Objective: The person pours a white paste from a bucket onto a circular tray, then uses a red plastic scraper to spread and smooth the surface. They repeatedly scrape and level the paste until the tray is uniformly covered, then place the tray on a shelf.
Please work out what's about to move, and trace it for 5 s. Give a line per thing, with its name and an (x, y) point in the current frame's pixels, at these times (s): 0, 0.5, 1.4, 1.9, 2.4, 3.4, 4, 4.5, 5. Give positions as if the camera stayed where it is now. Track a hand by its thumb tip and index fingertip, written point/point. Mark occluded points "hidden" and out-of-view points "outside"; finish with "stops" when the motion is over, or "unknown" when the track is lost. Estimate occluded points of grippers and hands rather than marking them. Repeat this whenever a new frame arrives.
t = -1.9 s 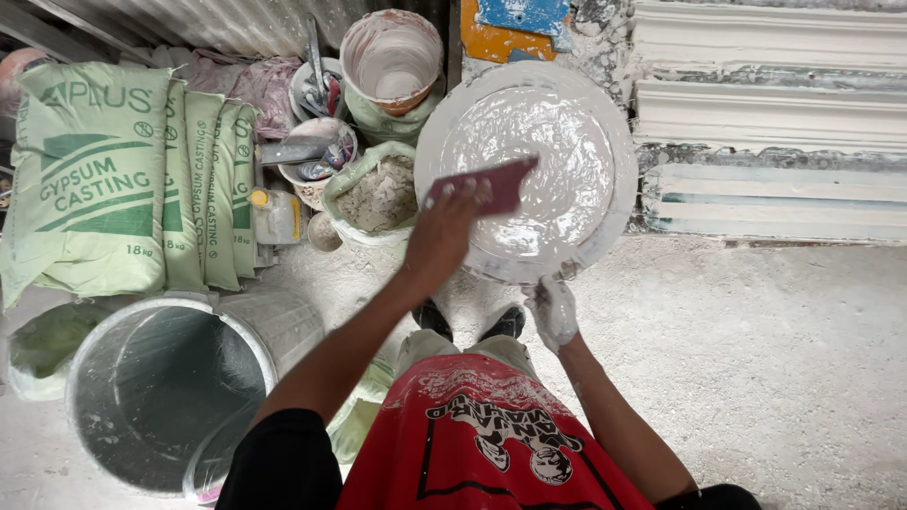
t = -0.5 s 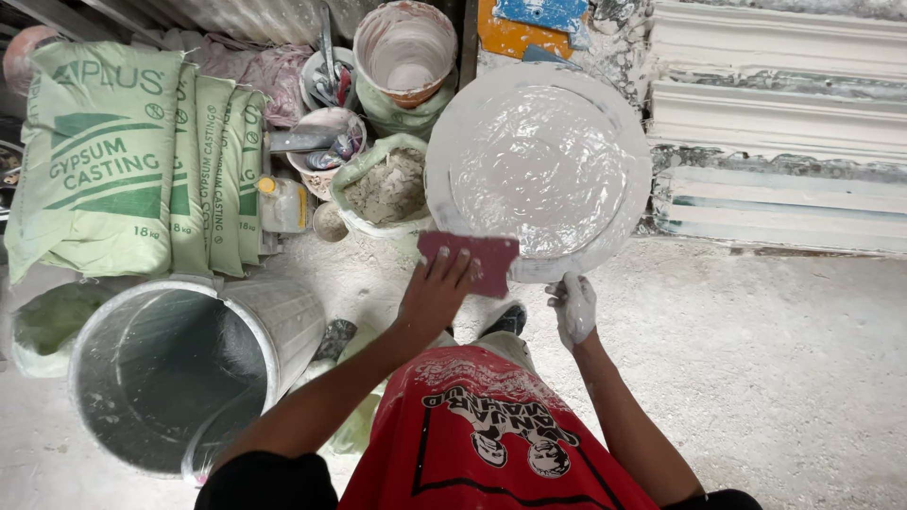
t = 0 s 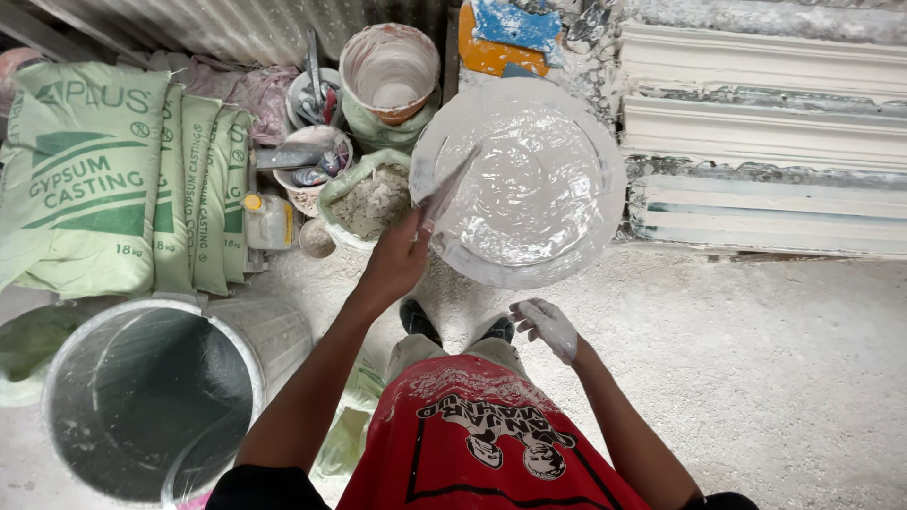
red plastic scraper: (448, 191) (531, 288) (373, 205) (377, 212) (378, 207) (366, 180) (408, 201) (408, 208) (412, 211)
left hand: (429, 226)/(436, 197) (490, 292)/(523, 289) (357, 242)/(359, 222) (364, 236)/(367, 221) (366, 230)/(370, 213) (357, 213)/(355, 198) (411, 238)/(401, 223) (413, 243)/(401, 228) (415, 244)/(404, 230)
right hand: (523, 302)/(512, 310) (539, 244)/(516, 254) (513, 164)/(537, 145) (479, 206)/(518, 178) (487, 201)/(527, 173) (457, 202)/(465, 159) (496, 220)/(483, 179) (488, 211)/(480, 165) (508, 183)/(508, 134)

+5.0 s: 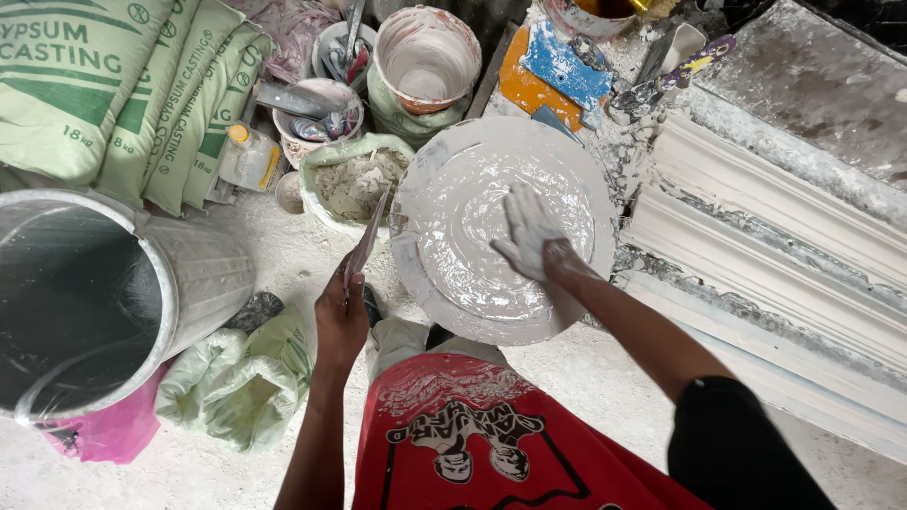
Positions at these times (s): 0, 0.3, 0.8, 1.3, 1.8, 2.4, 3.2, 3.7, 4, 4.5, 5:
red plastic scraper: (368, 235) (363, 237) (360, 237) (349, 213) (355, 178) (413, 183) (407, 230) (401, 185) (369, 215) (396, 260) (399, 257)
left hand: (357, 272)/(352, 252) (351, 279)/(347, 255) (351, 273)/(345, 252) (337, 253)/(335, 230) (333, 210)/(340, 185) (381, 198)/(408, 176) (382, 244)/(414, 229) (354, 198)/(381, 186) (330, 223)/(364, 211) (370, 284)/(398, 264) (365, 270)/(402, 253)
right hand: (487, 238)/(506, 186) (467, 295)/(460, 246) (493, 164)/(495, 178) (461, 216)/(458, 208) (381, 236)/(395, 219) (407, 248)/(409, 231) (386, 282)/(396, 266) (391, 250)/(392, 250) (442, 208)/(449, 207) (434, 211)/(450, 211) (445, 218)/(441, 207)

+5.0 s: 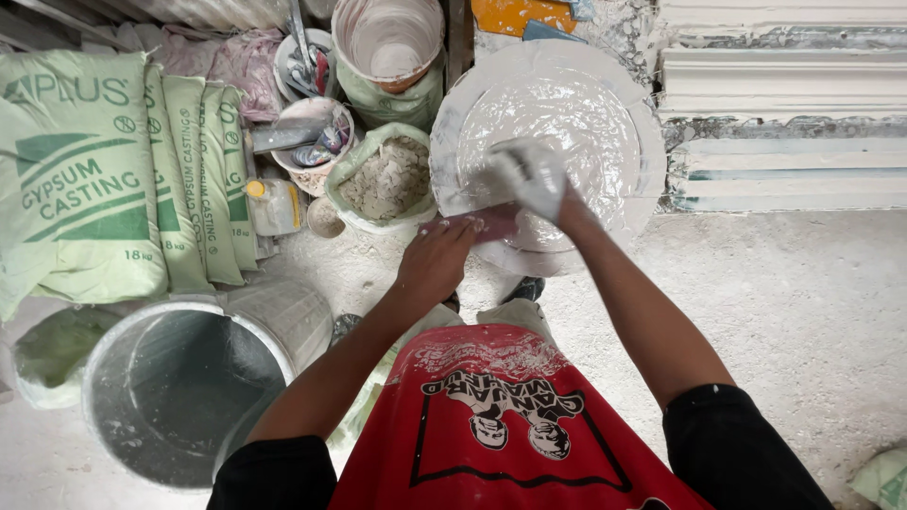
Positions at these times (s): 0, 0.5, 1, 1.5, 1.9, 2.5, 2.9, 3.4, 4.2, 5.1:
round plaster mold tray: (547, 157) (547, 157) (554, 157) (561, 157) (558, 156) (557, 160) (554, 160) (554, 166) (557, 168) (559, 172)
red plastic scraper: (476, 225) (506, 214) (549, 213) (527, 192) (544, 216) (572, 241) (536, 218) (559, 221) (584, 257) (588, 256)
left hand: (452, 250)/(476, 220) (483, 246)/(493, 218) (543, 252)/(538, 230) (508, 208)/(510, 193) (529, 243)/(534, 223) (550, 270)/(556, 250) (522, 245)/(527, 227) (539, 259)/(543, 234) (569, 293)/(570, 264) (585, 294)/(579, 267)
right hand: (502, 170)/(493, 162) (660, 240)/(643, 242) (640, 239)/(642, 249) (655, 229)/(655, 245) (639, 241)/(642, 252) (639, 250)/(637, 264) (653, 225)/(656, 242) (633, 265)/(628, 274) (627, 266)/(620, 275) (605, 287)/(602, 296)

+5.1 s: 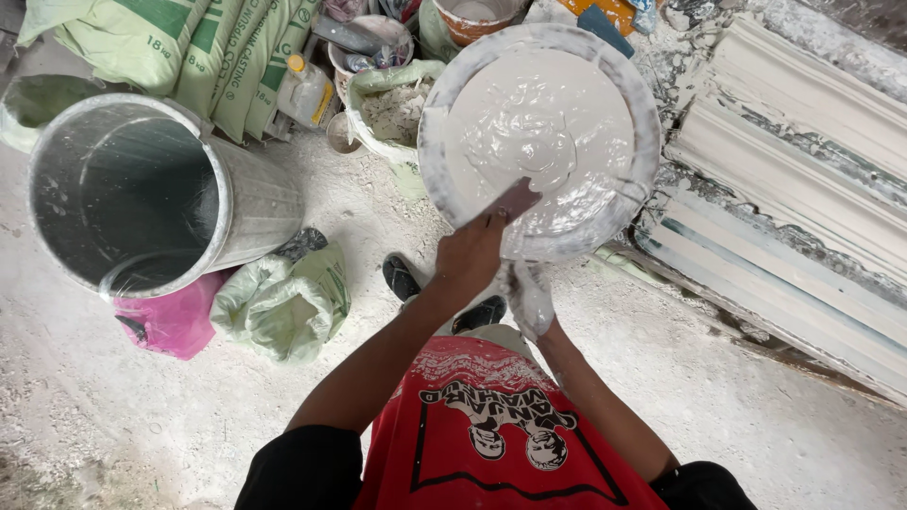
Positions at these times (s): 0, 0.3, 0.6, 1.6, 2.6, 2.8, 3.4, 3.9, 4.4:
round plaster mold tray: (539, 142) (537, 142) (540, 141) (540, 143) (540, 144) (539, 144) (540, 146) (543, 141) (534, 121)
red plastic scraper: (510, 204) (490, 182) (482, 170) (487, 231) (512, 233) (536, 242) (459, 165) (386, 122) (405, 68)
left hand: (488, 238)/(498, 212) (476, 214)/(477, 200) (465, 207)/(465, 188) (473, 259)/(500, 234) (499, 256)/(506, 238) (513, 276)/(514, 250) (446, 195)/(455, 177) (381, 150)/(389, 149) (378, 70)/(402, 57)
right hand: (520, 261)/(513, 268) (544, 263)/(543, 263) (554, 250)/(547, 258) (541, 254)/(523, 249) (527, 255)/(502, 250) (529, 254)/(505, 253) (568, 254)/(536, 248) (611, 244)/(610, 232) (616, 200)/(652, 204)

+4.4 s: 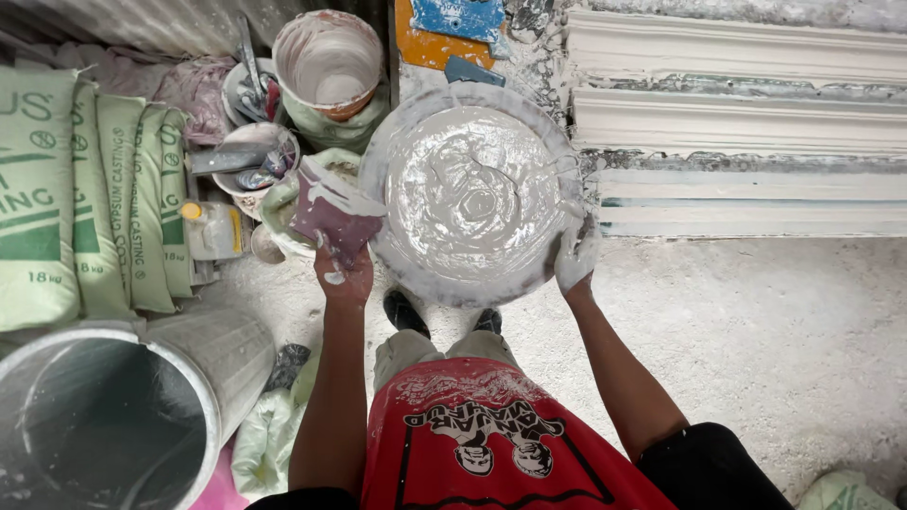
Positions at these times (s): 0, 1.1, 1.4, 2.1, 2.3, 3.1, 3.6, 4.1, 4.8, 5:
red plastic scraper: (336, 210) (334, 196) (311, 195) (346, 173) (502, 176) (557, 188) (565, 196) (574, 226) (543, 207) (533, 212)
left hand: (314, 225)/(327, 201) (316, 208)/(323, 201) (293, 210)/(301, 203) (336, 201)/(345, 199) (470, 200)/(488, 182) (545, 208)/(568, 194) (553, 211)/(575, 202) (542, 237)/(561, 224) (516, 227)/(516, 224) (513, 228)/(518, 225)
right hand: (568, 220)/(596, 207) (536, 141)/(524, 125) (525, 83)/(509, 124) (564, 236)/(562, 240) (558, 249)/(552, 250) (588, 255)/(569, 260) (605, 255)/(575, 253) (613, 262)/(581, 255) (597, 184)/(563, 152) (569, 155)/(541, 130)

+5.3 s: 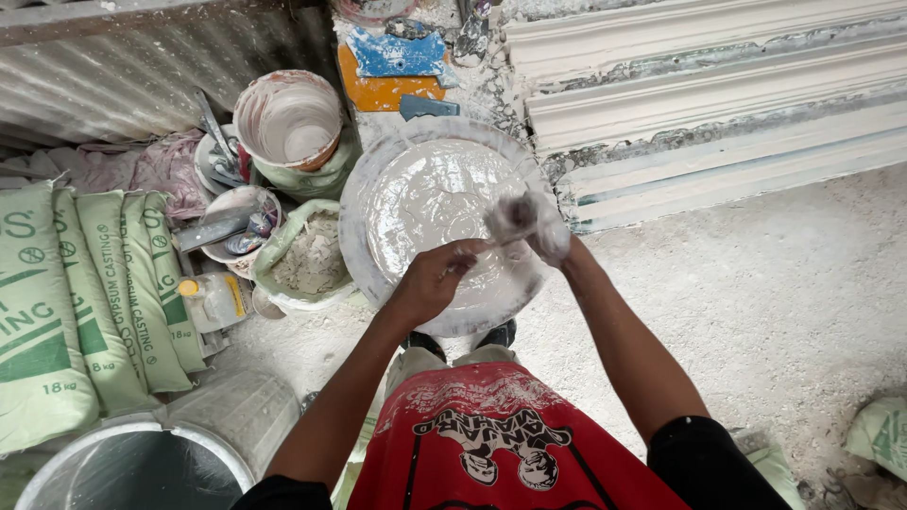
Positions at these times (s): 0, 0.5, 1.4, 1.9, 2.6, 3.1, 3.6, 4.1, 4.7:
red plastic scraper: (496, 237) (455, 241) (451, 182) (527, 244) (538, 269) (527, 215) (527, 212) (520, 189) (530, 257)
left hand: (470, 262)/(484, 246) (421, 259)/(449, 242) (437, 203)/(437, 186) (523, 262)/(539, 234) (523, 291)/(544, 267) (525, 218)/(520, 209) (524, 210)/(519, 200) (505, 195)/(507, 187) (529, 279)/(543, 250)
right hand: (520, 226)/(496, 205) (553, 194)/(549, 224) (555, 256)/(547, 265) (556, 262)/(550, 265) (566, 260)/(560, 261) (562, 259)/(553, 264) (562, 258)/(555, 265) (561, 259)/(553, 269) (565, 264)/(557, 262)

